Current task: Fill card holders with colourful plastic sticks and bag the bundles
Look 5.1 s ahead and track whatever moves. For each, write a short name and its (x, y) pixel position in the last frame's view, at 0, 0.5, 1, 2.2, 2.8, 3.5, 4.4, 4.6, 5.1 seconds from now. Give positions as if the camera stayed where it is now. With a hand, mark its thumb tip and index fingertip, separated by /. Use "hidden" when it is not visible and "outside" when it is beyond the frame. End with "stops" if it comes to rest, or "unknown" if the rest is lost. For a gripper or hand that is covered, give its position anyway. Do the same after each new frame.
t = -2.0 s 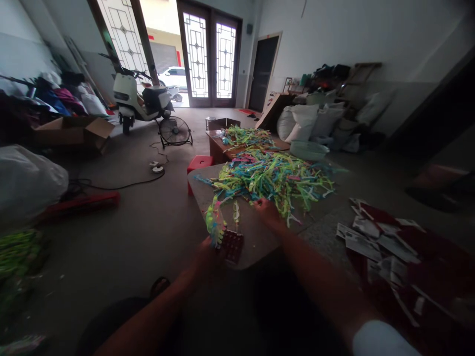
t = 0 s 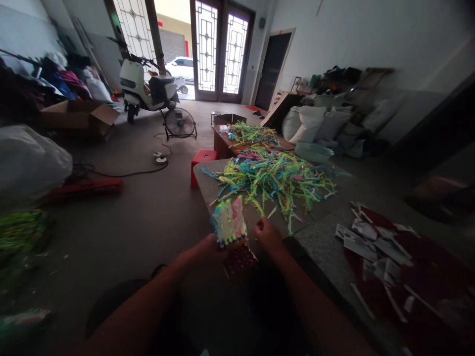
dark red card holder with sticks: (238, 258) (235, 258) (230, 251) (231, 238) (231, 239) (231, 242) (227, 238) stops
pale green plastic stick: (240, 215) (240, 218) (242, 223) (242, 223) hidden hidden (246, 223) (247, 213) (241, 209)
blue plastic stick: hidden hidden (246, 212) hidden (251, 202) (236, 208) (225, 206) (221, 204) (225, 204)
left hand: (226, 253)/(233, 247) (224, 253)/(231, 246) (221, 247)/(225, 242) (224, 241)/(225, 238) (228, 244)/(227, 240) (226, 244)/(226, 244) (219, 241)/(223, 236) (219, 240)/(221, 237) (226, 239)/(225, 238)
right hand: (256, 227)/(256, 226) (247, 229)/(246, 224) (253, 222)/(253, 220) unknown

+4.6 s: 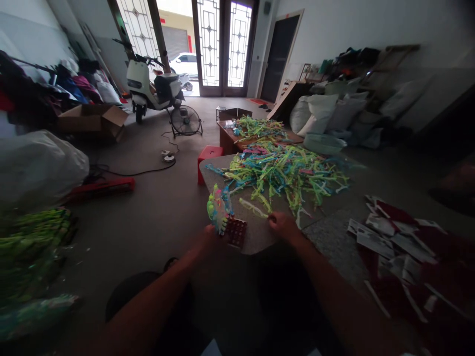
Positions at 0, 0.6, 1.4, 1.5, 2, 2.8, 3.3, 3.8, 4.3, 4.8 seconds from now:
pale green plastic stick: (253, 208) (247, 204) (234, 203) (232, 205) hidden hidden hidden hidden hidden hidden
lime green plastic stick: hidden hidden (264, 202) (264, 202) (261, 199) (252, 218) (259, 218) (251, 216) (243, 215) (260, 202)
right hand: (269, 220)/(267, 220) (237, 219)/(240, 225) (235, 222)/(237, 223) (237, 222)/(239, 224) (263, 209)/(265, 213) (261, 208)/(258, 208) (278, 220)/(274, 219) (257, 217)/(256, 215) (251, 225)/(251, 224) (244, 219)/(244, 224)

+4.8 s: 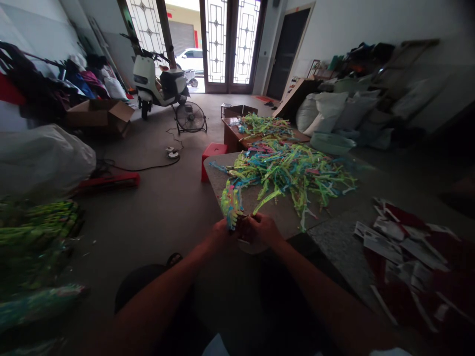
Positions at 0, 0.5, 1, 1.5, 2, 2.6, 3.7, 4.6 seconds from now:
lime green plastic stick: (265, 201) (256, 201) (238, 202) (239, 203) (246, 205) (259, 210) hidden hidden
right hand: (248, 217)/(248, 223) (242, 221)/(245, 225) (240, 222)/(242, 222) (241, 220)/(245, 222) (244, 219)/(246, 221) (247, 221)/(250, 224) (269, 190)/(267, 190) (268, 202)/(269, 205)

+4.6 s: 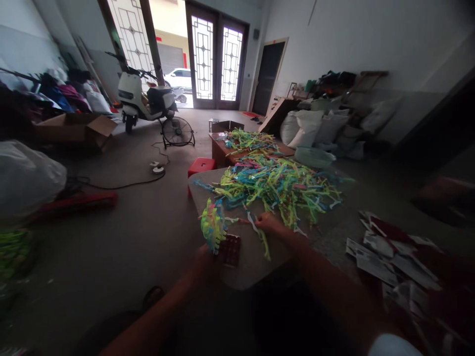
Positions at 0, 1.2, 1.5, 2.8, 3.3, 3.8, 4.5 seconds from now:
blue plastic stick: (252, 222) (255, 220) (250, 225) (227, 223) hidden hidden hidden
lime green plastic stick: hidden hidden hidden hidden (244, 215) (243, 231) (223, 226)
left hand: (219, 252)/(219, 253) (226, 260)/(225, 257) stops
right hand: (257, 222)/(258, 225) (253, 224)/(251, 225) (235, 245)/(234, 248) (242, 232)/(239, 232) (247, 230)/(247, 232) (229, 250)/(231, 254) (229, 253)/(231, 255)

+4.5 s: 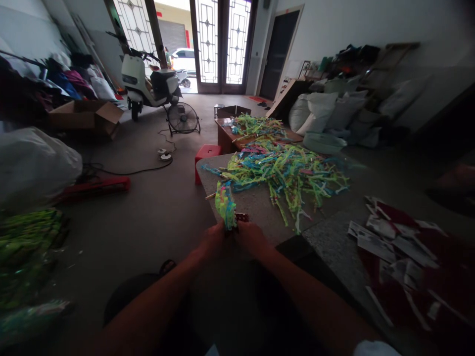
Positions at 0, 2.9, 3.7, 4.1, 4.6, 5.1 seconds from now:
white and blue plastic stick: hidden (269, 216) (267, 226) (267, 226) hidden hidden
blue plastic stick: hidden hidden hidden hidden (261, 195) (248, 216)
right hand: (236, 230)/(238, 232) (271, 223)/(273, 232) (272, 210)/(268, 211) (276, 211)/(271, 214) (267, 212)/(265, 211) (241, 232)/(240, 229)

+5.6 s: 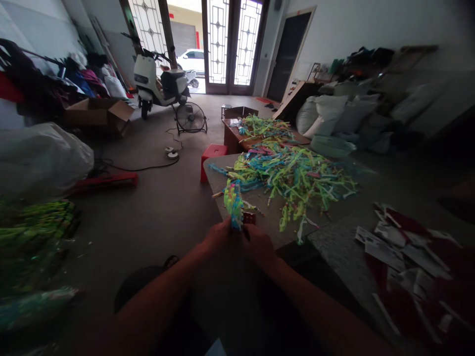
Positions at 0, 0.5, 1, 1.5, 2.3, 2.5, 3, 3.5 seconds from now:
lime green plastic stick: hidden hidden hidden hidden (271, 194) (264, 190) (248, 194) (250, 194)
right hand: (242, 232)/(240, 229) (242, 233)/(241, 228) (241, 232)/(242, 228) (241, 231)/(242, 232) (263, 213)/(261, 213) (258, 208)/(256, 212) (246, 212)/(247, 215) (247, 213)/(247, 217)

